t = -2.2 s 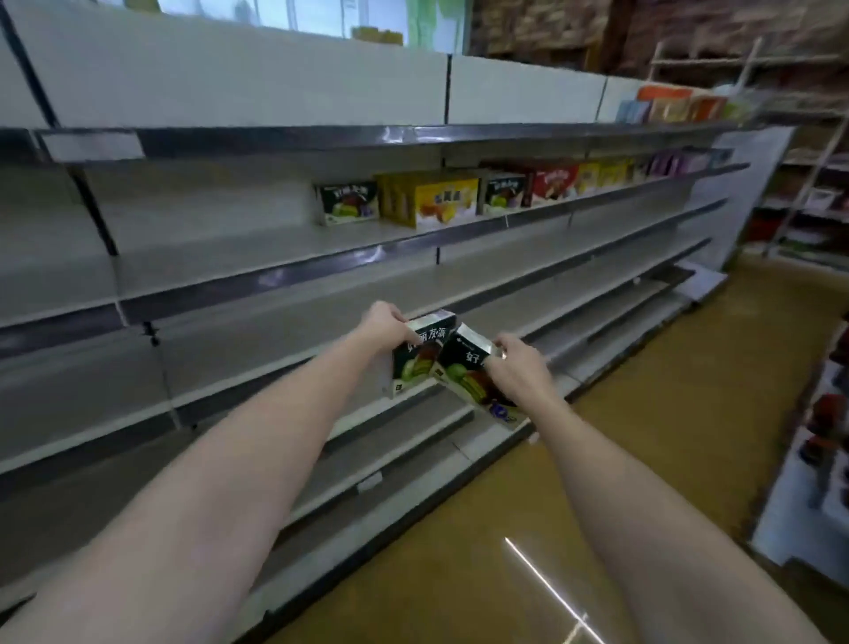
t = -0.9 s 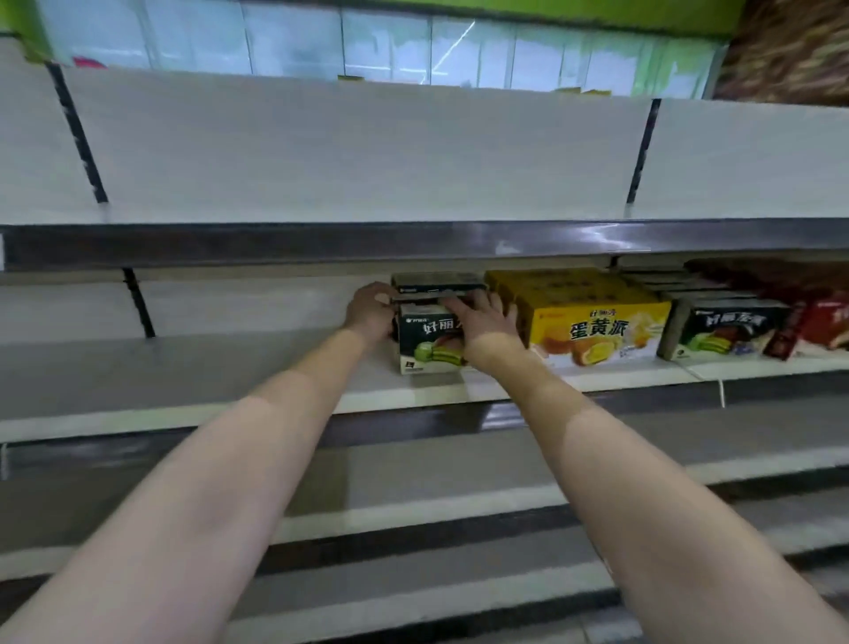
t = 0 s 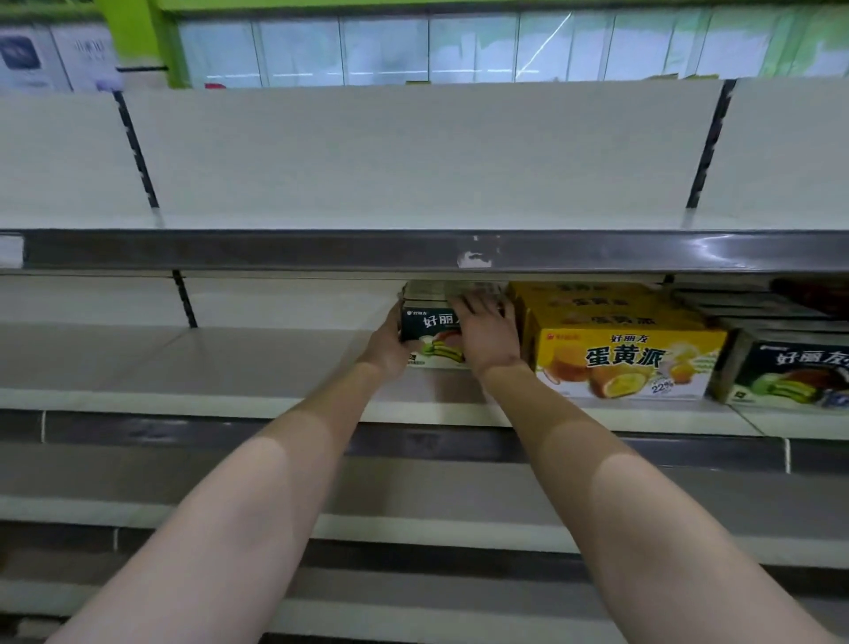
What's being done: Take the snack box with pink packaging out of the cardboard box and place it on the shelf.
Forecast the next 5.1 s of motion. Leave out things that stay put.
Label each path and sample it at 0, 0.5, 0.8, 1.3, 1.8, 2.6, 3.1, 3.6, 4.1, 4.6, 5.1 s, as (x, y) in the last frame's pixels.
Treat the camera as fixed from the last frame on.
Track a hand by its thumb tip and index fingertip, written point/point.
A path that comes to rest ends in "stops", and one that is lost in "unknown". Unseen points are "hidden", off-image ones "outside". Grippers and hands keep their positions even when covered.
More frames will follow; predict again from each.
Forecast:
left hand: (413, 348)/(403, 302) (358, 348)/(354, 345) (156, 385)/(167, 390) outside unknown
right hand: (447, 331)/(454, 293) (401, 339)/(383, 308) (222, 393)/(210, 379) outside outside outside unknown

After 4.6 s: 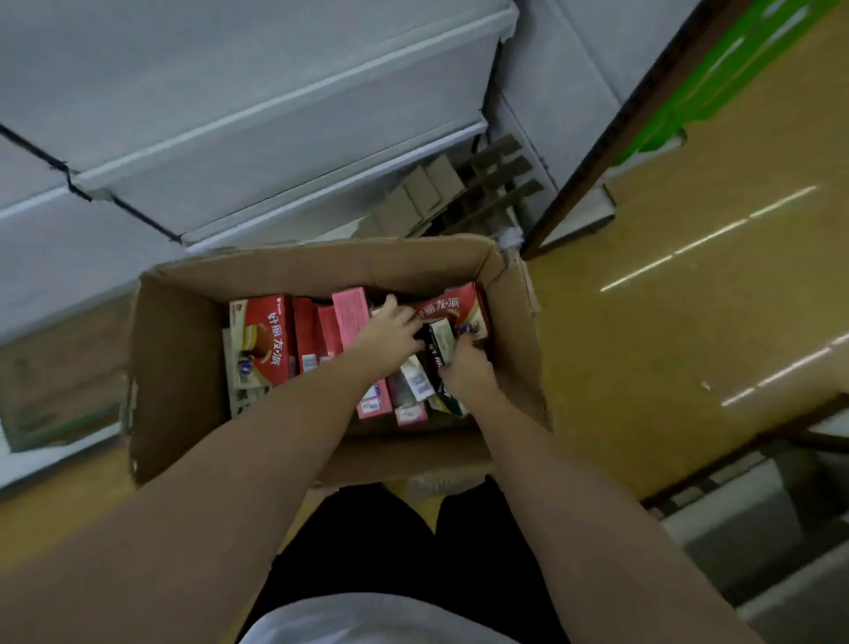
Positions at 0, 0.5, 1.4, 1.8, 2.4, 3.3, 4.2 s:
dark green pie snack box: (409, 369) (500, 387) outside hidden hidden hidden hidden
dark green pie snack box: (446, 359) (547, 358) hidden hidden hidden hidden hidden
left hand: (397, 349)/(414, 338) (482, 363)/(491, 359) unknown
right hand: (444, 366)/(463, 339) (530, 438)/(569, 397) unknown

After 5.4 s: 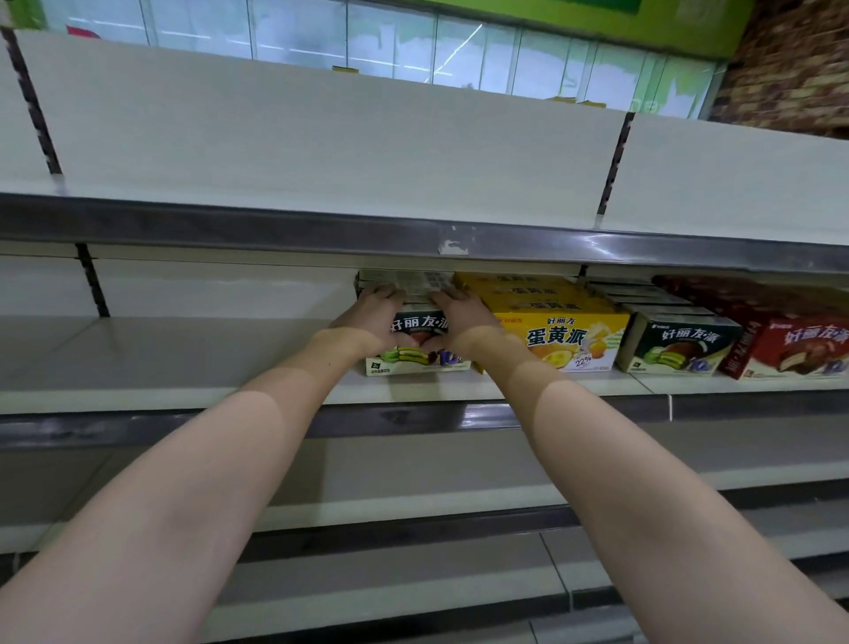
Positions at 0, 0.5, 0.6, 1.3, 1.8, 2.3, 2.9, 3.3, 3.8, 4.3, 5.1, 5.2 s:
left hand: (414, 342)/(403, 291) (405, 343)/(404, 296) (388, 336)/(395, 295) (66, 517)/(83, 501) unknown
right hand: (423, 349)/(431, 295) (425, 343)/(431, 291) (422, 341)/(428, 291) (141, 488)/(140, 462) outside unknown

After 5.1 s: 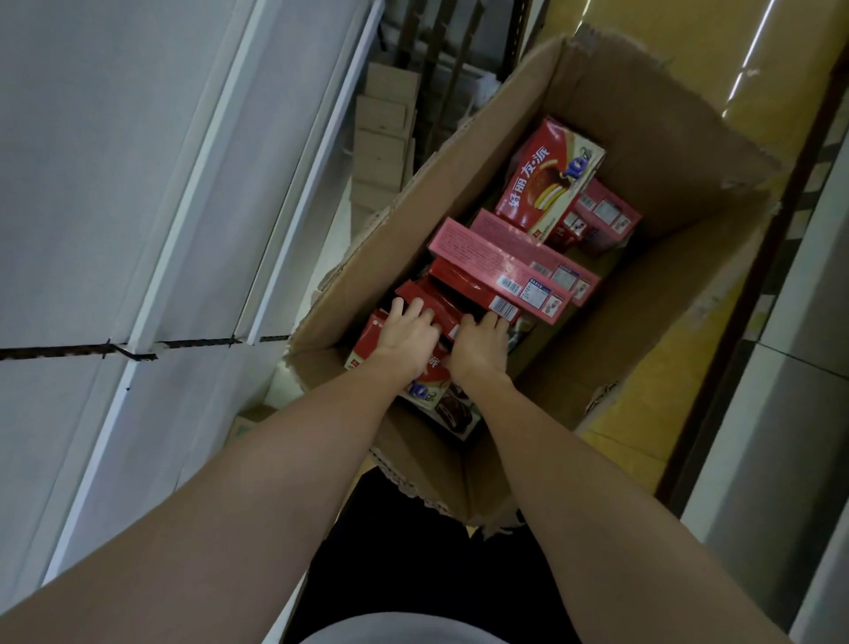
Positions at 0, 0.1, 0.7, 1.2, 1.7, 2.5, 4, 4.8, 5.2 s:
red chocolate pie snack box: (395, 361) (398, 361) (475, 344) outside hidden hidden hidden hidden hidden
red chocolate pie snack box: (435, 309) (439, 312) (551, 353) outside hidden hidden hidden hidden hidden
left hand: (419, 355)/(426, 329) (422, 358)/(431, 333) (490, 349)/(509, 329) outside unknown
right hand: (452, 351)/(468, 323) (452, 352)/(469, 327) (542, 361)/(561, 327) outside unknown

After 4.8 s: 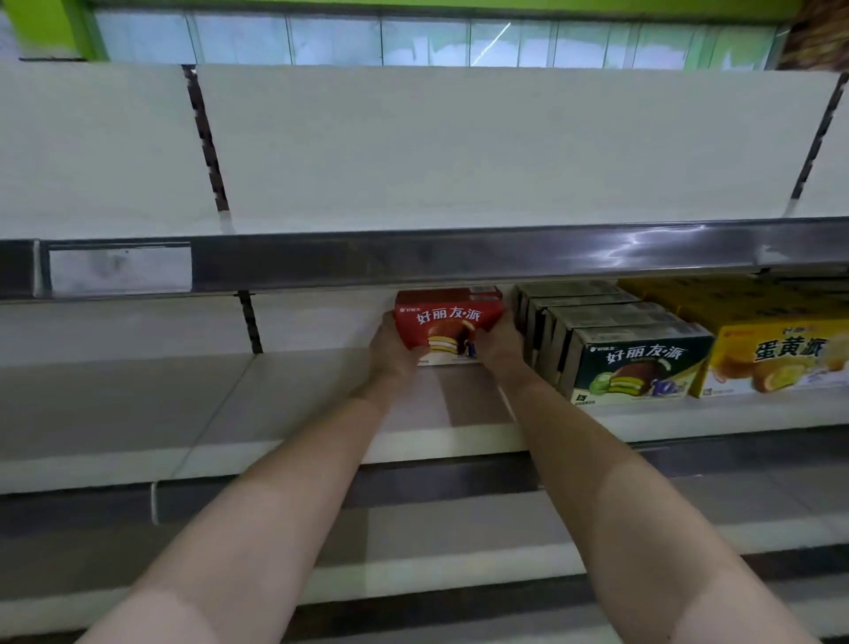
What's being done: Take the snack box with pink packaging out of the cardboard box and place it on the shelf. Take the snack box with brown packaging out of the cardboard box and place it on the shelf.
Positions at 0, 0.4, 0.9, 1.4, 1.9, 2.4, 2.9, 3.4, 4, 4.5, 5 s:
left hand: (427, 350)/(402, 321) (427, 349)/(402, 319) (402, 346)/(391, 342) (225, 428)/(237, 425) outside unknown
right hand: (480, 325)/(499, 308) (481, 329)/(498, 317) (480, 336)/(504, 333) (292, 406)/(292, 396) outside unknown

